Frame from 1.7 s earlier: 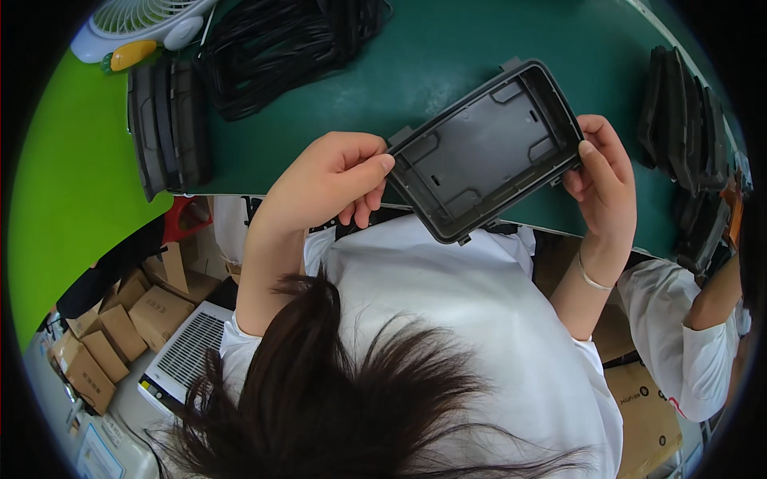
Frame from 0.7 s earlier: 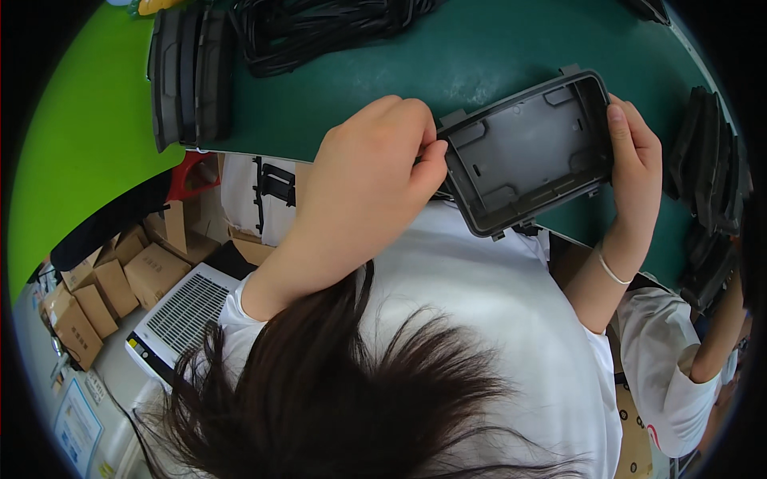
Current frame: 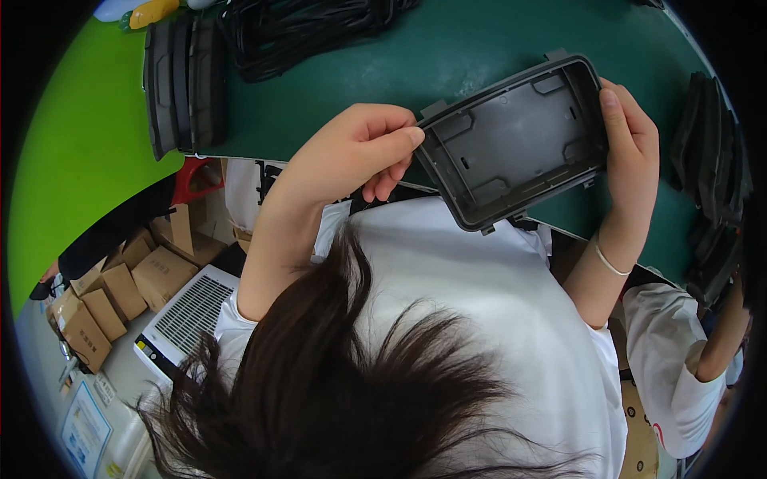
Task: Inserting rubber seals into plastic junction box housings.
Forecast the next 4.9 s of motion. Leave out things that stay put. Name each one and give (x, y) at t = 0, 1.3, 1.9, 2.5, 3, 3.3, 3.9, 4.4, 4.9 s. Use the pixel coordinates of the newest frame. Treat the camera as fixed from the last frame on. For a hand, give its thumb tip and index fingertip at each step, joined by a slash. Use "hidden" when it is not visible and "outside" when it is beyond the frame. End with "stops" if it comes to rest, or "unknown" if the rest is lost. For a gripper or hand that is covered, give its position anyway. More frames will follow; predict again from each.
dark plastic junction box housing: (512, 143) (534, 124) (537, 126) (539, 114) (540, 108) (540, 112) (541, 106) (541, 106) (540, 114)
left hand: (423, 138)/(401, 166) (497, 44)/(472, 87) (504, 96)/(465, 135) (502, 95)/(463, 132) (491, 107)/(460, 145) (496, 129)/(453, 161) (494, 121)/(459, 155) (497, 126)/(455, 147) (494, 131)/(454, 150)
right hand: (605, 93)/(584, 81) (609, 83)/(579, 63) (596, 92)/(577, 87) (596, 91)/(587, 73) (602, 107)/(574, 98) (588, 123)/(565, 114) (594, 138)/(576, 120) (597, 157)/(583, 126) (601, 167)/(585, 129)

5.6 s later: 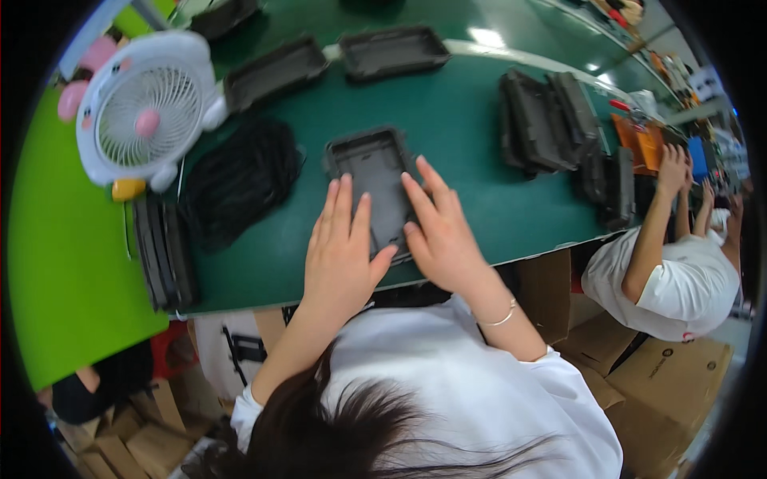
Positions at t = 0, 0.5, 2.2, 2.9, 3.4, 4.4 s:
dark plastic junction box housing: (374, 192) (619, 121) (493, 58) stops
dark plastic junction box housing: hidden outside (342, 222) (356, 224) stops
left hand: (387, 252)/(365, 200) (363, 231)/(358, 181) (360, 268)/(364, 243) (232, 255)/(226, 242) (222, 186)/(199, 166) (200, 205)/(184, 196)
right hand: (418, 226)/(409, 181) (632, 154)/(625, 132) (406, 264)/(383, 244) (274, 130)/(276, 126) (242, 146)/(241, 139) (250, 146)/(248, 135)

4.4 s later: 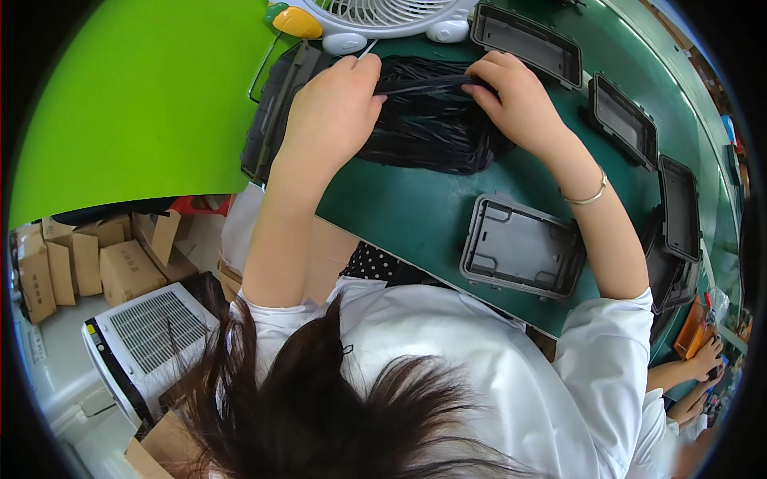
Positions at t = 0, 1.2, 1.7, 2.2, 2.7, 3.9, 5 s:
bunch of black rubber seals: (425, 86) (403, 125) (381, 249) (390, 255) (391, 237) (556, 171) (556, 171)
left hand: (376, 100)/(366, 79) (342, 141)/(351, 126) (380, 191)/(371, 186) (348, 200)/(343, 195) (352, 181)/(341, 178) (531, 134)/(533, 111) (546, 132)/(564, 112)
right hand: (467, 90)/(470, 77) (461, 134)/(458, 133) (404, 326)/(405, 314) (435, 310)/(430, 305) (425, 287)/(427, 281) (601, 191)/(611, 179) (722, 193)/(718, 184)

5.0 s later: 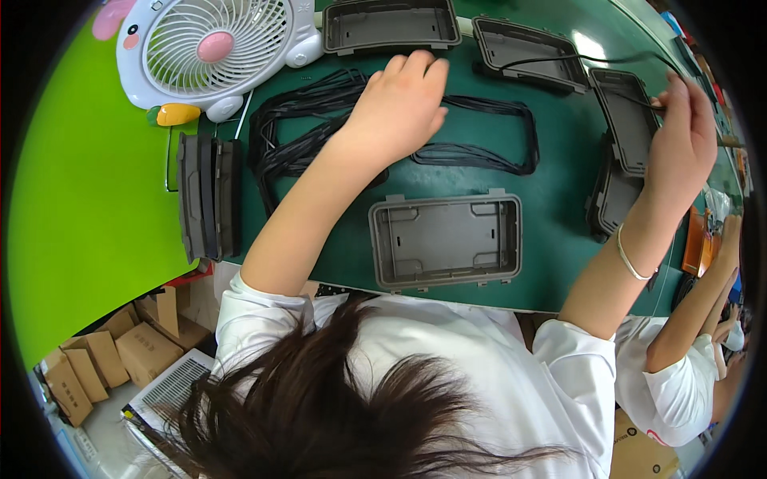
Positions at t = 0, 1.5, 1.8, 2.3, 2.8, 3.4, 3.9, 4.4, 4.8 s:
dark plastic junction box housing: (446, 241) (446, 241) (441, 239) (445, 242) (444, 244) (452, 250) (458, 254) stops
single black rubber seal: (599, 74) (446, 224) (444, 229) (451, 232) (448, 233) (456, 244) (461, 248) stops
left hand: (438, 99)/(448, 70) (367, 261)/(361, 273) (374, 278)/(364, 287) (384, 275)/(381, 298) (382, 280)/(369, 300) (395, 227)/(382, 218) (389, 248)/(379, 243) (381, 233)/(368, 249) (386, 238)/(384, 259)
right hand: (677, 84)/(668, 75) (529, 194)/(531, 192) (526, 185)/(520, 177) (536, 196)/(521, 182) (531, 195)/(520, 189) (534, 235)/(534, 217) (544, 250)/(550, 250) (549, 243)/(552, 247) (545, 219)/(535, 215)

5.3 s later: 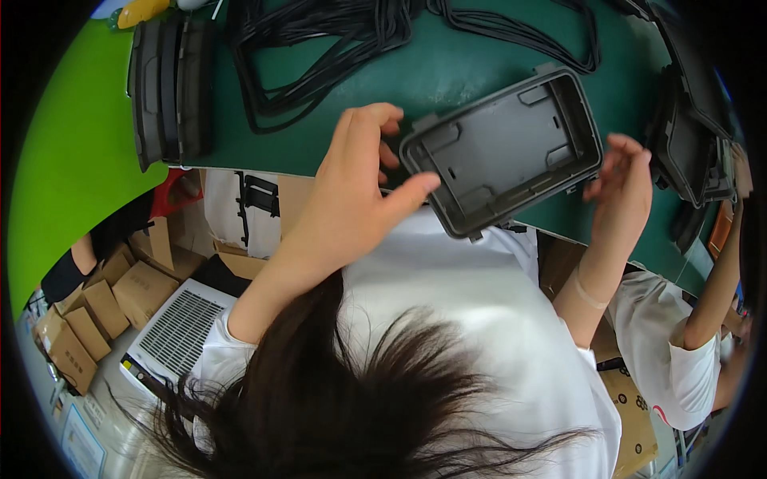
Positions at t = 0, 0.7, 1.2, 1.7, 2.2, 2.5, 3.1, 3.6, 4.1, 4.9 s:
dark plastic junction box housing: (501, 153) (510, 138) (516, 140) (517, 141) (513, 147) (517, 144) (523, 138) (519, 133) (513, 136) (507, 119)
single black rubber seal: (501, 153) (510, 138) (516, 139) (518, 141) (514, 147) (517, 143) (523, 138) (519, 133) (513, 137) (508, 119)
left hand: (431, 170)/(408, 138) (464, 50)/(442, 89) (470, 61)/(445, 99) (475, 63)/(444, 99) (481, 92)/(443, 137) (484, 95)/(441, 142) (494, 156)/(448, 185) (484, 162)/(442, 179) (474, 157)/(434, 175) (475, 205)/(475, 119)
right hand: (639, 147)/(603, 130) (573, 74)/(550, 86) (578, 65)/(544, 52) (570, 62)/(536, 54) (569, 97)/(562, 124) (587, 100)/(564, 74) (574, 143)/(551, 116) (566, 155)/(548, 143) (565, 165)/(554, 136) (520, 203)/(576, 144)

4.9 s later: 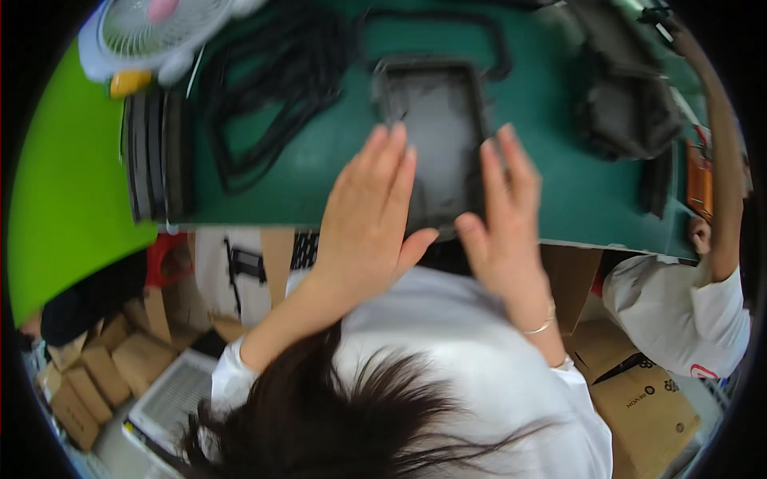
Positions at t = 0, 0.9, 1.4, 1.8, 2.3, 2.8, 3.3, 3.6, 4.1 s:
dark plastic junction box housing: (431, 144) (670, 157) hidden hidden hidden hidden hidden hidden hidden
dark plastic junction box housing: hidden hidden outside outside (424, 162) (412, 162) stops
right hand: (463, 216)/(499, 146) (684, 185)/(686, 176) outside (557, 50)/(537, 23) (488, 35)/(496, 28) unknown

